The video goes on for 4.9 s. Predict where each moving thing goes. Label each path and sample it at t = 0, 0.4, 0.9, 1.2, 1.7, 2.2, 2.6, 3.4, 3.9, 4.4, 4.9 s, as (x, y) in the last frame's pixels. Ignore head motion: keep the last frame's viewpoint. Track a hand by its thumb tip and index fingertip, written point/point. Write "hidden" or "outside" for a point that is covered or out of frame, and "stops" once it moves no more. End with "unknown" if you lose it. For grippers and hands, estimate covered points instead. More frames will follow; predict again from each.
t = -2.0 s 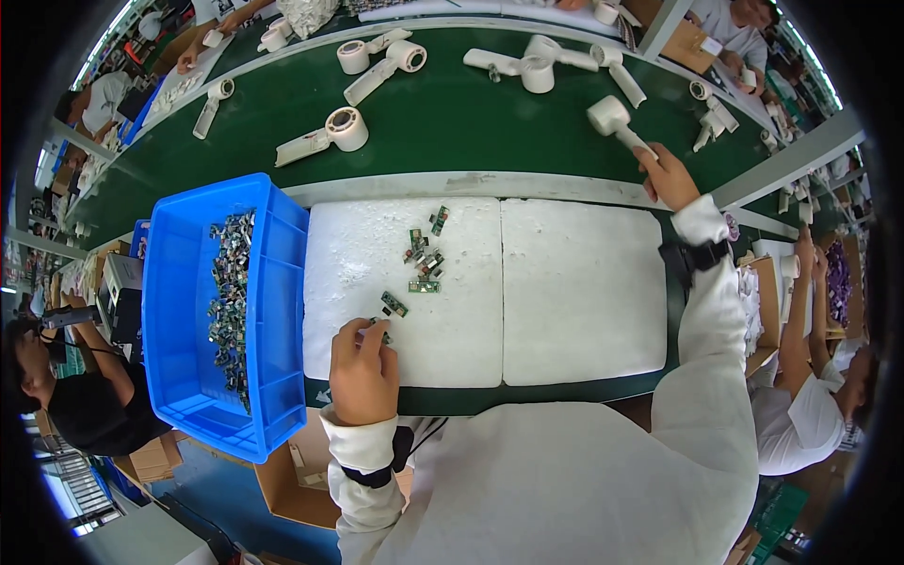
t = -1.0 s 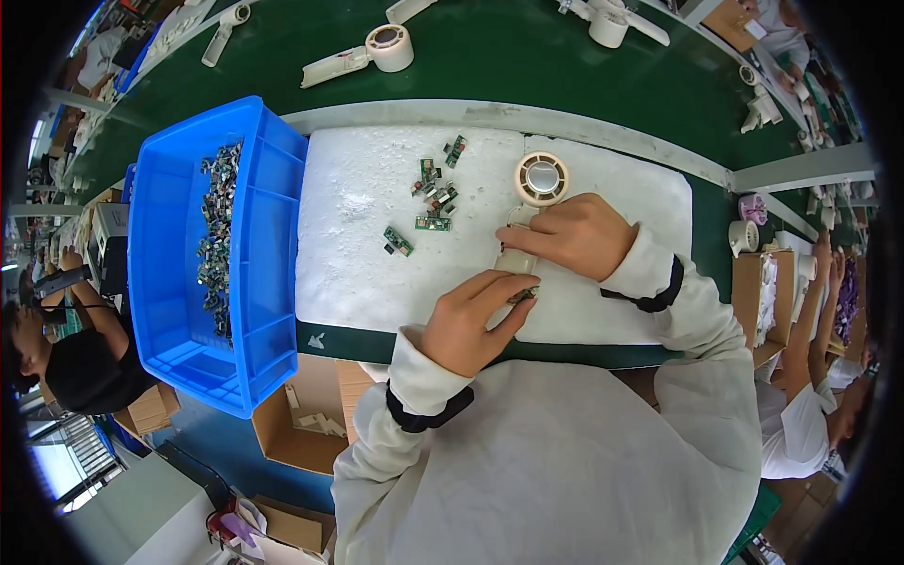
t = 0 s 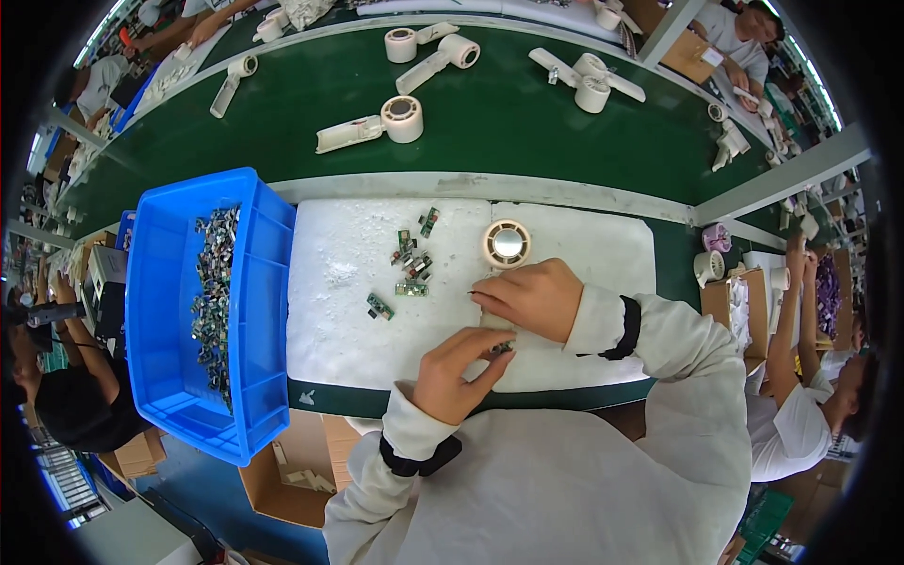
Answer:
white handheld fan housing: (501, 277) (498, 289) (497, 304) (497, 312) (501, 327) (511, 334) (502, 327) (498, 326) (494, 327) (495, 327) (502, 321)
small green circuit board: (499, 347) (453, 291) (476, 309) (464, 302) (485, 316) (491, 338) (487, 329) (484, 321) stops
left hand: (502, 357)/(506, 332) (460, 311)/(453, 282) (472, 318)/(473, 294) (465, 317)/(458, 289) (476, 334)/(479, 306) (480, 352)/(492, 328) (480, 348)/(490, 325) (475, 337)/(479, 312) stops
right hand: (489, 303)/(482, 290) (489, 298)/(488, 291) (490, 317)/(489, 306) (496, 312)/(489, 302) (503, 326)/(499, 316) (508, 342)/(504, 331) (504, 339)/(500, 326) (512, 323)/(509, 312) (505, 329)/(500, 317) (508, 326)/(502, 315) (502, 333)/(502, 321)

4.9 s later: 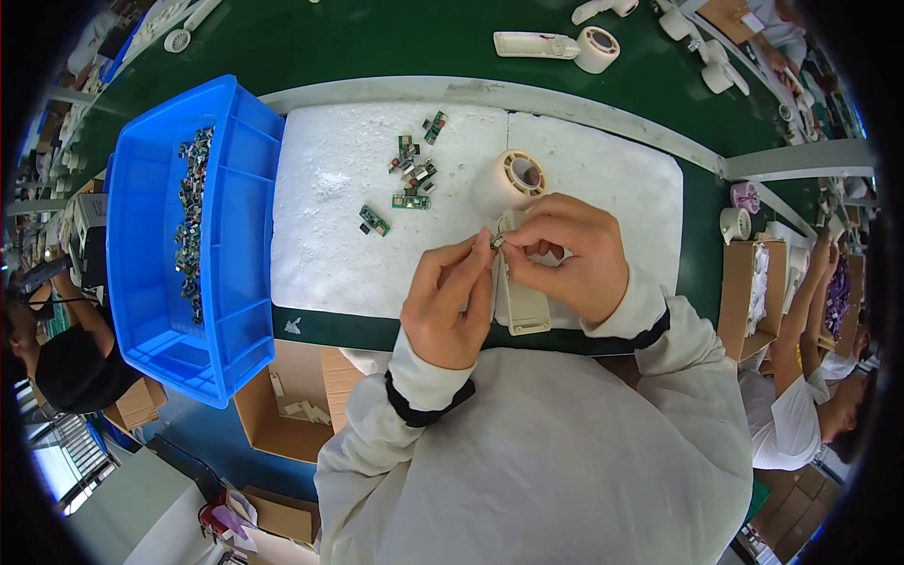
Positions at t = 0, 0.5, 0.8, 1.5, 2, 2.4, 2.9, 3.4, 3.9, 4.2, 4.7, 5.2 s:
white handheld fan housing: (521, 240) (630, 138) (696, 74) (699, 75) (706, 77) stops
white handheld fan housing: (599, 7) (599, 7) (599, 7) outside (517, 206) (502, 210) (503, 209) (512, 221) (510, 246) (492, 235) stops
small green circuit board: (497, 242) (606, 111) hidden hidden hidden hidden hidden hidden hidden hidden hidden hidden
small green circuit board: (373, 220) (373, 220) (378, 227) (421, 255) (479, 264) (480, 277) (453, 218) (478, 227) (488, 260) (464, 241) (462, 235) (468, 233)
left hand: (482, 267)/(492, 233) (408, 254)/(397, 216) (387, 245)/(376, 223) (406, 268)/(411, 242) (467, 285)/(477, 262) (483, 287)/(489, 259) (456, 236)/(454, 203) (466, 240)/(471, 212) (476, 275)/(493, 251) (457, 252)/(461, 225) (459, 244)/(461, 218) (469, 252)/(467, 224)
right hand: (512, 260)/(514, 245) (631, 138)/(614, 118) (692, 62)/(694, 60) outside/(617, 12) (512, 276)/(508, 262) (511, 235)/(489, 223) (492, 228)/(490, 215) (498, 241)/(496, 230) (505, 269)/(504, 251) (509, 268)/(495, 247) (496, 258)/(482, 249) (493, 246)/(493, 230)

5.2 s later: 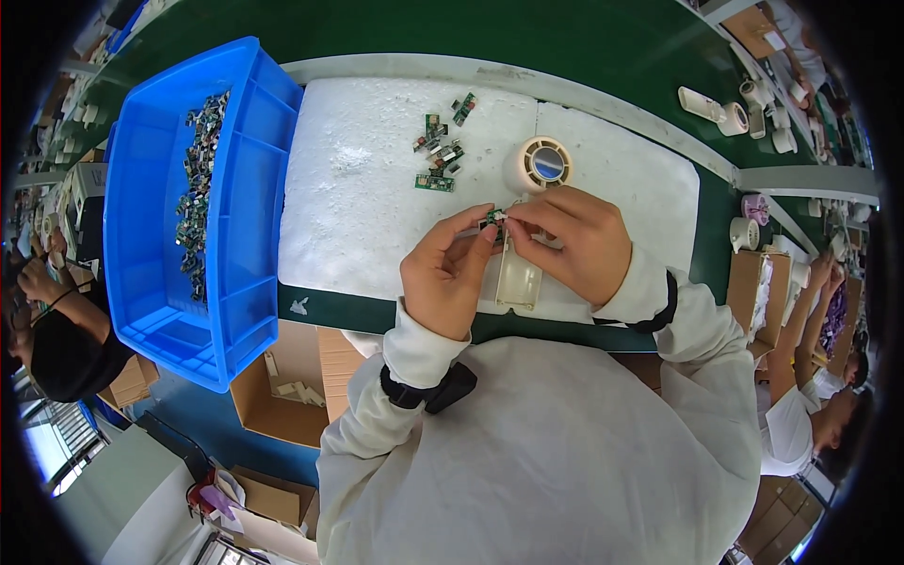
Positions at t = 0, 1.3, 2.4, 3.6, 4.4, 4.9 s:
white handheld fan housing: (530, 222) (544, 231) (673, 39) (739, 63) stops
white handheld fan housing: outside outside outside outside (540, 179) (538, 193)
small green circuit board: (493, 219) (513, 226) hidden hidden hidden hidden
small green circuit board: (434, 182) (434, 182) (443, 199) (488, 230) (517, 232) (499, 195)
left hand: (492, 238)/(491, 209) (492, 248)/(504, 215) (434, 217)/(435, 186) (477, 251)/(489, 223) (517, 252)/(518, 215) (506, 209)/(500, 185)
right hand: (517, 233)/(519, 217) (533, 239)/(531, 225) (674, 38)/(673, 33) (535, 235)/(533, 208) (530, 200)/(526, 186) (525, 211)/(522, 197)

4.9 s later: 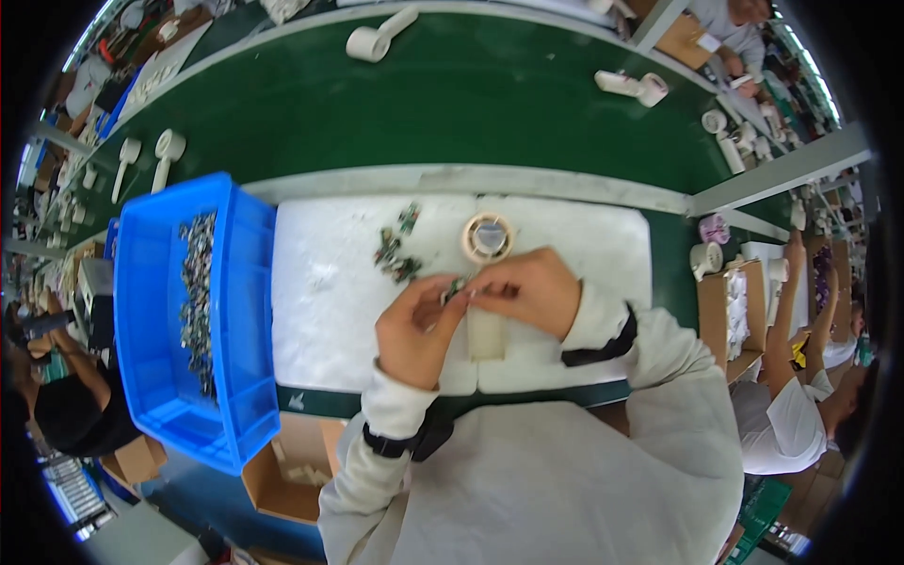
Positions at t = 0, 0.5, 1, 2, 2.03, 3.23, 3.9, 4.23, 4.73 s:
white handheld fan housing: (487, 282) (484, 290) (493, 286) (489, 312) (489, 313) (463, 307) (537, 269) (587, 88) (587, 88)
small green circuit board: (453, 290) (451, 300) (444, 292) (467, 320) (468, 320) (464, 307) (484, 272) (590, 94) hidden
small green circuit board: (405, 270) (405, 270) (405, 270) (405, 270) (405, 270) (405, 270) (405, 270) (395, 279) (380, 291)
left hand: (461, 301)/(454, 279) (457, 310)/(450, 288) (449, 308)/(442, 283) (457, 331)/(464, 308) (459, 332)/(466, 309) (452, 326)/(455, 302) (445, 306)/(443, 269) (412, 288)/(411, 262) (399, 302)/(392, 280)
right hand: (478, 300)/(474, 288) (476, 310)/(471, 296) (476, 300)/(474, 291) (485, 322)/(485, 312) (487, 323)/(486, 312) (487, 315)/(482, 304) (500, 268)/(499, 261) (607, 92)/(594, 90) (406, 104)/(409, 78)

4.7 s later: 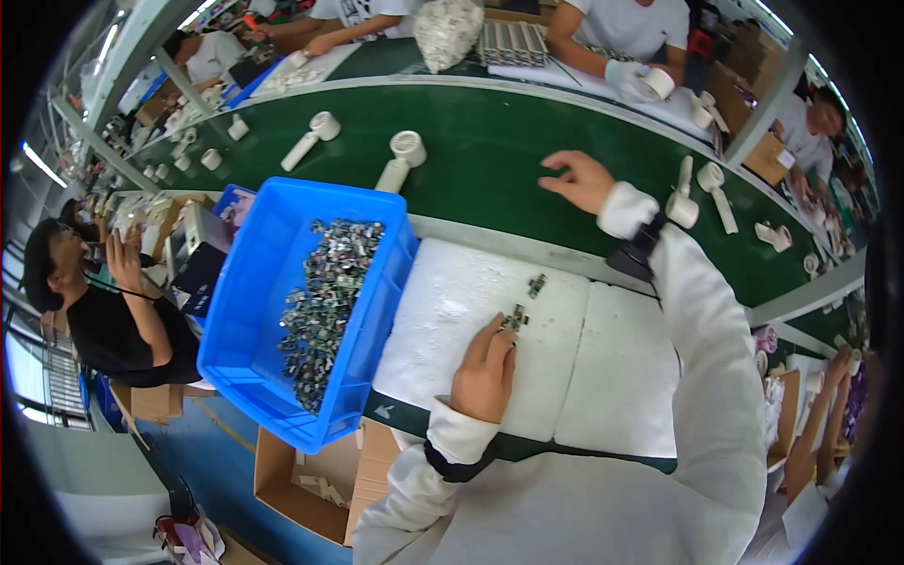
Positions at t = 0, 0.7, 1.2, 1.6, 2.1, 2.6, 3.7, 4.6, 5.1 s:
white handheld fan housing: (400, 161) (521, 200) (575, 344) (563, 337) (557, 334) (557, 340) stops
small green circuit board: (500, 335) (479, 344) (488, 359) (525, 366) (536, 370) (517, 353) (533, 349) (538, 351) (542, 351)
left hand: (506, 350)/(508, 330) (474, 355)/(475, 343) (484, 367)/(482, 350) (518, 373)/(517, 356) (531, 381)/(528, 356) (517, 360)/(513, 336) (519, 366)/(522, 345) (528, 367)/(534, 345) (532, 369)/(539, 350)
right hand: (541, 185)/(545, 162) (529, 180)/(522, 154) (575, 307)/(585, 273) (560, 361)/(547, 347) (546, 356)/(538, 344) (544, 355)/(537, 350) (549, 355)/(545, 349) (554, 354)/(549, 348) (554, 354)/(554, 344)

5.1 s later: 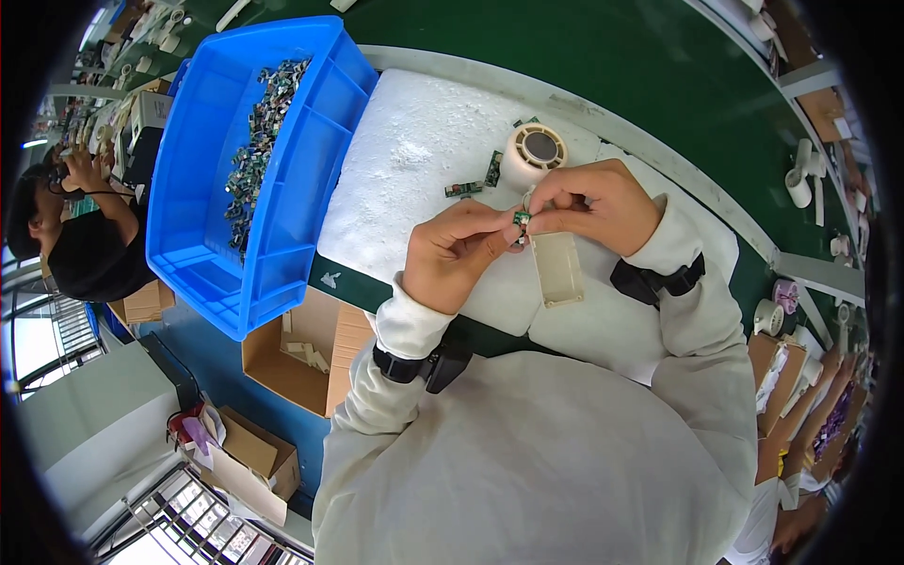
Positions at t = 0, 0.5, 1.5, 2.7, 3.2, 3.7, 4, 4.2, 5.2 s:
white handheld fan housing: (545, 212) (540, 204) (543, 199) outside outside outside stops
white handheld fan housing: outside outside outside outside outside (588, 161) (543, 175) (543, 175) (535, 180)
small green circuit board: (521, 222) (511, 205) (516, 204) hidden hidden hidden hidden hidden hidden
left hand: (508, 243)/(520, 219) (500, 226)/(504, 197) (504, 225)/(506, 195) (504, 244)/(497, 217) (500, 239)/(498, 218) (490, 257)/(490, 234) (546, 285)/(569, 274) (534, 278)/(552, 260) (540, 277)/(553, 262)
right hand: (539, 229)/(540, 215) (541, 236)/(521, 221) (543, 204)/(539, 189) outside outside (613, 137)/(604, 123) (567, 141)/(595, 117) (565, 86)/(591, 75) (534, 192)/(528, 171)

